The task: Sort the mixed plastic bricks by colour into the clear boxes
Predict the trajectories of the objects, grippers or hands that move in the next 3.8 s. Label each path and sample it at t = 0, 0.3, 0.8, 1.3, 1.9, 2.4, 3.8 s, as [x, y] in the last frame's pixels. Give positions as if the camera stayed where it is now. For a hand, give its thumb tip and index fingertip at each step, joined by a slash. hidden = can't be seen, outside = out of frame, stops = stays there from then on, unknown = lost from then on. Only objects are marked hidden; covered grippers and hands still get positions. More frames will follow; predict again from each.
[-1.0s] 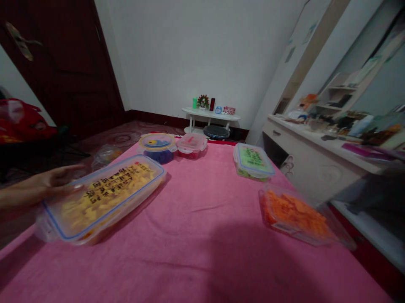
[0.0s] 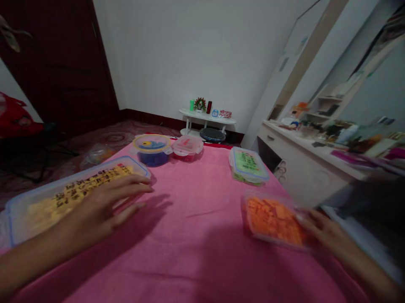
small clear tub with white labels: [275, 222] [215, 237] [207, 237] [208, 236] [186, 208] [189, 200] [297, 199]
thin clear plastic lid: [277, 215] [215, 225] hidden hidden hidden hidden hidden
bunch of orange bricks: [274, 221] [212, 238] [202, 238] [206, 236] [183, 207] [188, 204] [183, 219]
left hand: [144, 202]/[148, 187] [190, 241]/[195, 211] [179, 226]/[193, 211] [180, 277]/[188, 201] [152, 172]/[178, 177] [175, 170]/[188, 178] [181, 178]/[189, 180]
right hand: [294, 214]/[290, 213] [238, 212]/[235, 207] unknown

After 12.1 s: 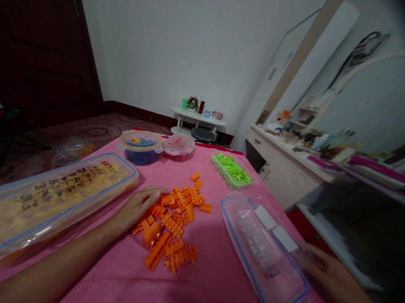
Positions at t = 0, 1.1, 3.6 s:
clear rectangular box for green bricks: [232, 171] hidden [198, 167]
bunch of green bricks: [232, 170] hidden [178, 215]
left hand: [162, 193]/[171, 194] [151, 174]/[164, 172] [140, 168]/[162, 170]

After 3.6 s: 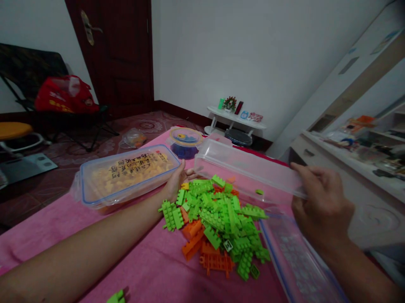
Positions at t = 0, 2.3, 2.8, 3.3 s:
thin clear plastic lid: hidden [152, 182] [149, 180] [188, 160]
clear rectangular box for green bricks: [250, 173] [276, 177] stops
left hand: [186, 161]/[204, 168] [198, 171]/[202, 166] unknown
right hand: [300, 190]/[294, 163] [172, 159]/[178, 159] [167, 166]/[178, 159] [227, 153]/[226, 157]

